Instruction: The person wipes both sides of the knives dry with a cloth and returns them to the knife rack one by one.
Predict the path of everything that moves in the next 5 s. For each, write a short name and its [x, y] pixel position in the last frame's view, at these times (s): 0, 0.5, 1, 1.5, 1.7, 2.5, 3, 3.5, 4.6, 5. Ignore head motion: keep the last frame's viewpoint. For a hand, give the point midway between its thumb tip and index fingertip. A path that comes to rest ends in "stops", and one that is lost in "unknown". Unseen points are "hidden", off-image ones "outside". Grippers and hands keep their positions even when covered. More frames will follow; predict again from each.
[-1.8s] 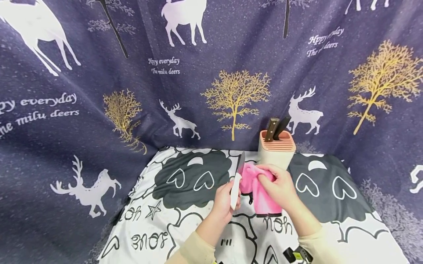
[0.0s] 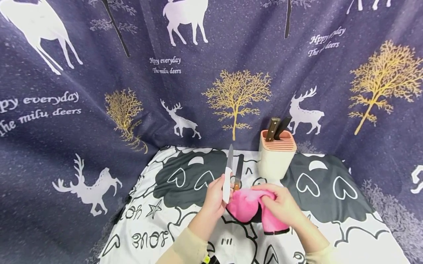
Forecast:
white-handled knife: [228, 173] [239, 184] [236, 191] [234, 179] [234, 179] [225, 178] [225, 177] [220, 175] [222, 175] [221, 171]
pink cloth: [258, 208] [258, 193] [247, 194] [242, 196] [241, 198] [253, 218] [268, 207] [305, 181] [321, 203] [322, 203]
left hand: [229, 175] [239, 185] [238, 185] [234, 182] [234, 182] [227, 185] [226, 183] [220, 181] [220, 184] [218, 179]
right hand: [256, 195] [252, 176] [241, 186] [237, 201] [235, 211] [239, 216] [254, 206] [291, 193] [306, 203] [305, 203]

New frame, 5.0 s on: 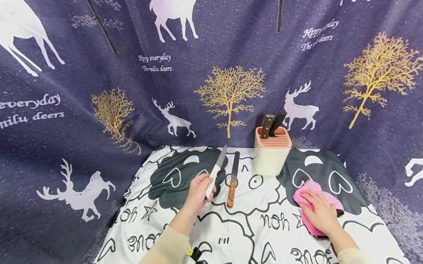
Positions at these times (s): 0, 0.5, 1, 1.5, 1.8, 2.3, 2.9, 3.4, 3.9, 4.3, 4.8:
white-handled knife: [215, 171] [216, 152] [244, 131] [264, 124] [267, 123] [271, 125] [273, 129] [274, 134] [272, 134] [269, 131] [269, 131]
pink cloth: [317, 206] [329, 200] [329, 200] [329, 200] [329, 200] [329, 200] [329, 200] [329, 200] [329, 200] [329, 200] [317, 209]
left hand: [213, 179] [212, 160] [234, 136] [259, 122] [265, 120] [270, 120] [276, 124] [277, 122] [275, 128] [239, 160] [225, 187]
right hand: [301, 200] [295, 184] [273, 161] [263, 155] [264, 155] [264, 155] [264, 157] [264, 157] [265, 157] [277, 168] [300, 196]

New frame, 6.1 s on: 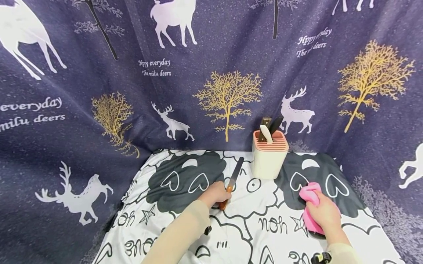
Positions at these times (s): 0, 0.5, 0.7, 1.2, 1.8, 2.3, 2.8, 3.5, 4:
long knife with orange wooden handle: [231, 183] [230, 183] [230, 183] [226, 188] [231, 187] [233, 186] [235, 189] [240, 200] [233, 202]
pink cloth: [315, 207] [315, 207] [315, 207] [319, 206] [282, 178] [229, 192] [231, 190] [251, 174] [265, 167]
left hand: [226, 197] [226, 196] [228, 198] [226, 204] [234, 205] [237, 205] [238, 207] [240, 222] [234, 222]
right hand: [312, 197] [312, 198] [313, 197] [324, 195] [292, 171] [237, 191] [239, 187] [252, 166] [269, 158]

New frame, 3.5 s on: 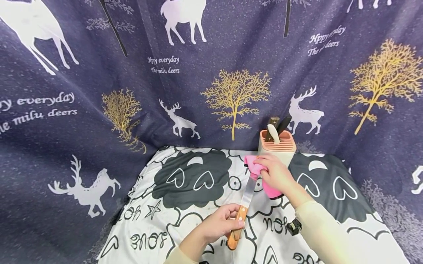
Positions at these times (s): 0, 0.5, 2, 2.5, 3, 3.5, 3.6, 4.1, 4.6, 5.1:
long knife with orange wooden handle: [246, 199] [239, 201] [237, 198] [240, 201] [238, 206] [233, 199] [233, 196] [235, 192] [238, 197] [244, 204]
pink cloth: [262, 175] [278, 169] [244, 197] [255, 186] [274, 180] [273, 187] [270, 190] [242, 205] [249, 197] [265, 186]
left hand: [246, 222] [239, 221] [237, 216] [239, 222] [236, 225] [232, 213] [232, 210] [232, 205] [236, 209] [239, 219]
right hand: [259, 165] [276, 158] [241, 193] [253, 180] [269, 168] [270, 174] [263, 178] [237, 198] [245, 190] [262, 177]

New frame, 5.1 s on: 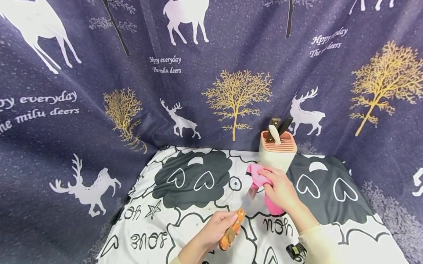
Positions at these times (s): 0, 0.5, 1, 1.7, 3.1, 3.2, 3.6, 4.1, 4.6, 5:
long knife with orange wooden handle: [245, 205] [243, 207] [240, 195] [242, 197] [249, 214] [247, 212] [239, 200] [241, 198] [245, 204] [246, 208]
pink cloth: [266, 187] [282, 182] [274, 190] [244, 208] [278, 194] [282, 193] [269, 202] [245, 211] [251, 201] [258, 196]
left hand: [240, 219] [235, 223] [237, 207] [240, 211] [243, 229] [241, 227] [238, 213] [239, 213] [242, 219] [242, 224]
right hand: [263, 177] [281, 169] [273, 177] [241, 201] [279, 184] [284, 183] [267, 192] [239, 208] [248, 201] [256, 194]

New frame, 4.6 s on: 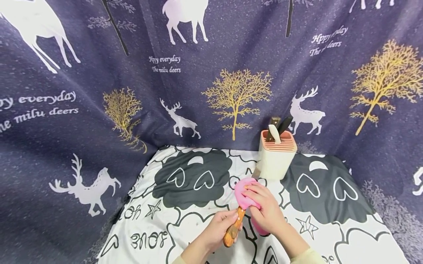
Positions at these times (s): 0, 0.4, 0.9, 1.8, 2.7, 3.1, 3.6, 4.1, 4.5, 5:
long knife with orange wooden handle: [245, 203] [246, 207] [244, 216] [236, 182] [237, 181] [234, 180] [220, 174] [240, 184] [238, 184] [236, 185]
pink cloth: [251, 201] [257, 195] [273, 196] [256, 200] [241, 201] [237, 214] [268, 226] [256, 205] [247, 208] [239, 209]
left hand: [241, 219] [242, 224] [238, 230] [234, 193] [236, 191] [233, 190] [219, 185] [239, 194] [236, 193] [235, 193]
right hand: [248, 201] [256, 193] [273, 183] [252, 186] [237, 206] [239, 226] [260, 215] [246, 191] [239, 201] [234, 220]

